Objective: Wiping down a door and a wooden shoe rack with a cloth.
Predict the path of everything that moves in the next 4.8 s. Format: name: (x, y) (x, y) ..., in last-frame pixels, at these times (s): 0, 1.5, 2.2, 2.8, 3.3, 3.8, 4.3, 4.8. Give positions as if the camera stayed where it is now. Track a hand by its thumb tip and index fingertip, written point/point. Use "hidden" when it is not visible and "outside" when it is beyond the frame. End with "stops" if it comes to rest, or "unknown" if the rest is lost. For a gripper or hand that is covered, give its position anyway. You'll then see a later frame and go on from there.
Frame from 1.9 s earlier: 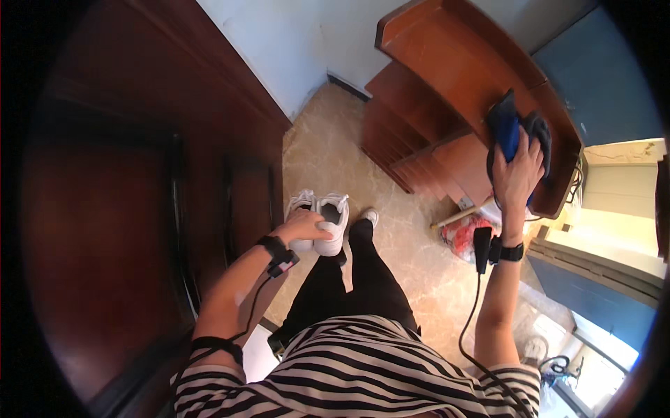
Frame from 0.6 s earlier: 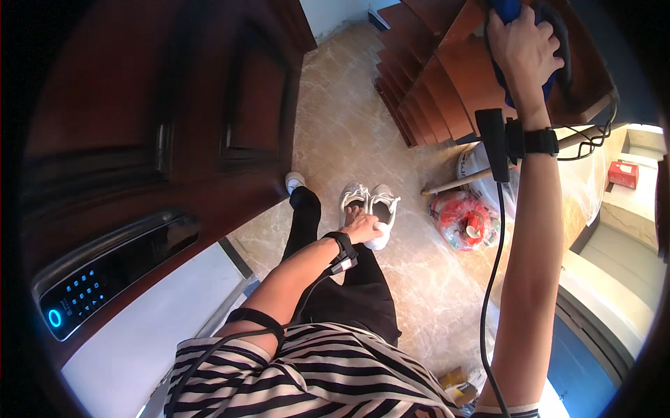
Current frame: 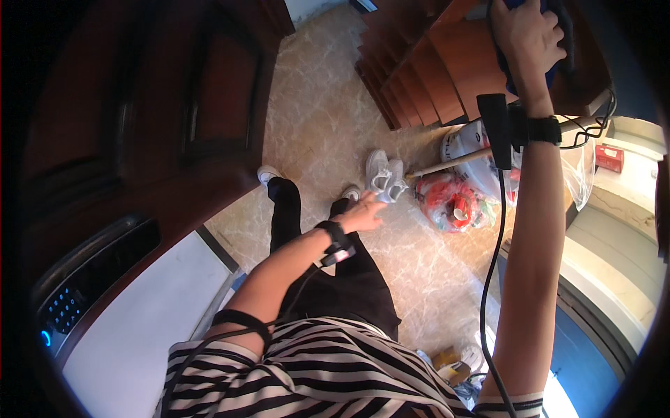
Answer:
blue, grey and yellow cloth: (532, 29) (531, 25) (538, 42) (531, 40) (518, 36) (522, 40) outside outside
left hand: (380, 222)/(386, 204) (135, 204)/(127, 189) (130, 204)/(124, 194) (121, 196)/(104, 181) (116, 208)/(104, 200) (127, 189)/(114, 181) outside outside
right hand: outside/(532, 2) (506, 9)/(537, 10) (513, 29)/(541, 29) (507, 35)/(532, 26) (503, 46)/(520, 24) (516, 53)/(530, 30) outside outside

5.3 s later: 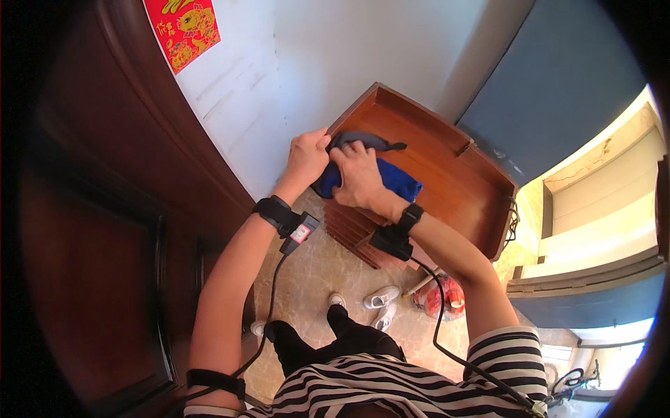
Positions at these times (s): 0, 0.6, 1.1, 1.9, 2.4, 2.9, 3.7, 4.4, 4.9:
blue, grey and yellow cloth: (363, 167) (406, 148) (387, 144) (384, 137) (384, 133) (373, 170) (435, 173) (449, 200) (449, 203)
left hand: (326, 131)/(324, 124) (335, 135)/(328, 134) (332, 135)/(328, 136) (333, 136)/(330, 135) (332, 144)/(329, 129) (320, 128)/(312, 125) (335, 133)/(334, 120) (329, 135)/(325, 122) (328, 133)/(327, 121)
right hand: (338, 186)/(335, 158) (404, 147)/(413, 105) (358, 121)/(374, 102) (367, 99)/(381, 87) (364, 103)/(360, 84) (353, 156)/(346, 136) (458, 141)/(467, 123) (491, 175)/(505, 162) (479, 190)/(489, 187)

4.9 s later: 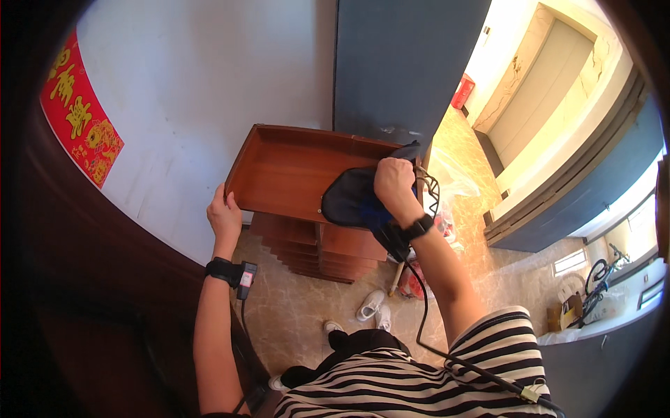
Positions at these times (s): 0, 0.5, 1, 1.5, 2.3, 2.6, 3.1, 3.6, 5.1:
blue, grey and yellow cloth: (363, 196) (358, 247) (454, 264) (441, 208) (485, 184) (424, 172) (411, 152) (464, 177) (432, 260)
black wire holder with hooks: (430, 191) (430, 191) (437, 200) (418, 233) (435, 213) (431, 218) (431, 214) (436, 193) (428, 188)
left hand: (230, 190)/(225, 180) (231, 190)/(227, 181) (416, 178)/(417, 164) (411, 178)/(409, 167) (417, 216)/(418, 192) (417, 221)/(419, 196) (417, 217)/(415, 194) (427, 167)/(420, 154) (422, 189)/(419, 167)
right hand: (384, 172)/(394, 163) (369, 261)/(363, 238) (460, 270)/(465, 246) (446, 228)/(452, 199) (491, 178)/(494, 160) (424, 174)/(416, 161) (408, 146)/(412, 133) (468, 171)/(474, 158) (432, 270)/(435, 250)

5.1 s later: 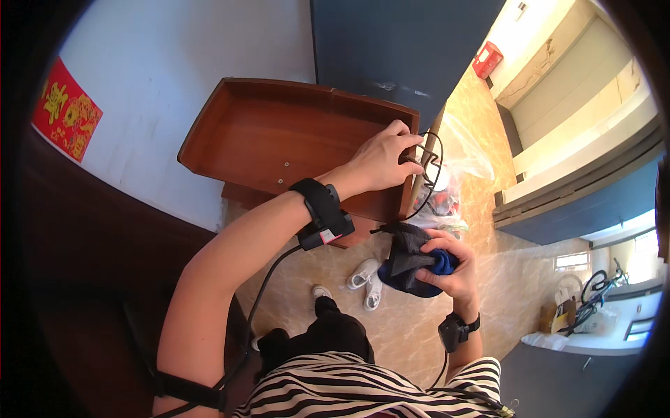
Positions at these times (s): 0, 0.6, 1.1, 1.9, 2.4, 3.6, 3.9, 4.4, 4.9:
blue, grey and yellow cloth: (417, 261) (323, 238) (332, 131) (358, 149) (338, 166) (359, 165) (317, 180) (332, 157) (340, 168)
black wire holder with hooks: (425, 169) (414, 172) (426, 165) (449, 197) (401, 229) (393, 218) stops
left hand: (419, 167)/(418, 138) (329, 243)/(343, 230) (352, 128)/(343, 103) (390, 155)/(395, 139) (375, 189)/(389, 172) (381, 157)/(373, 145) (311, 141)/(319, 111) (376, 157)/(389, 145) (375, 153)/(396, 140)
right hand: (415, 274)/(423, 249) (348, 260)/(348, 219) (423, 172)/(429, 146) (465, 179)/(464, 163) (396, 219)/(420, 203) (393, 215)/(411, 198) stops

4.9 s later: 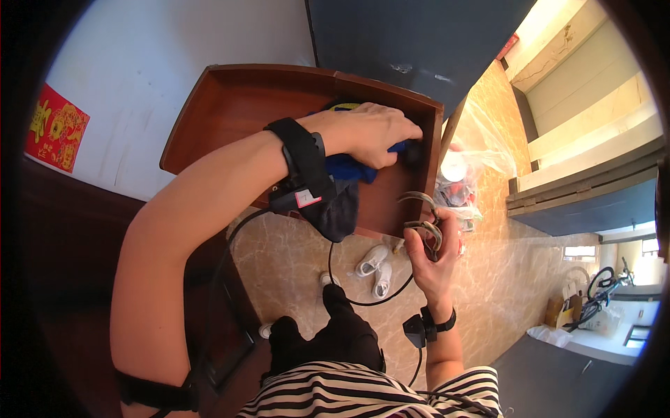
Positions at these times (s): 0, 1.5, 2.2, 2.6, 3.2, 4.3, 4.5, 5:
blue, grey and yellow cloth: (348, 167) (261, 167) (355, 172) (344, 171) (319, 197) (211, 182) (210, 192) (293, 286)
black wire holder with hooks: (410, 240) (442, 236) (409, 245) (410, 247) (443, 171) (441, 181) stops
left hand: (389, 150)/(414, 134) (277, 148)/(294, 112) (393, 150)/(417, 129) (377, 182)/(409, 171) (349, 241)/(381, 234) (213, 172)/(200, 151) (212, 187)/(198, 169) (262, 255)/(262, 242)
right hand: (406, 230)/(427, 211) (446, 213)/(464, 196) (414, 223)/(432, 211) (411, 227)/(428, 215) (440, 167)/(446, 145) (430, 192)/(462, 148) (454, 202)/(492, 169) (283, 272)/(292, 243)

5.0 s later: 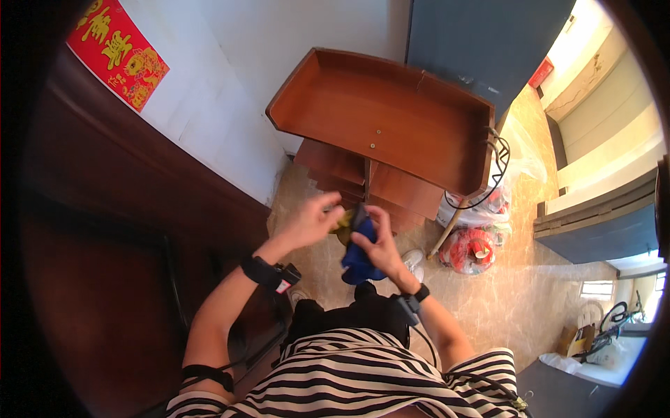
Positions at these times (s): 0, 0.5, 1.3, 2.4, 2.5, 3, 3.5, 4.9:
blue, grey and yellow cloth: (359, 246) (389, 187) (393, 193) (430, 180) (436, 192) (401, 214) (345, 229) (379, 197)
left hand: (340, 209)/(339, 202) (297, 100)/(281, 81) (288, 108)/(280, 81) (354, 147)/(331, 112) (356, 145)/(333, 111) (351, 146)/(331, 113) (334, 221)/(351, 215) (401, 204)/(374, 185)
right hand: (353, 232)/(365, 206) (384, 196)/(391, 174) (383, 189)/(390, 170) (425, 159)/(443, 151) (434, 178)/(450, 171) (388, 208)/(406, 194) (342, 245)/(347, 208) (397, 150)/(399, 134)

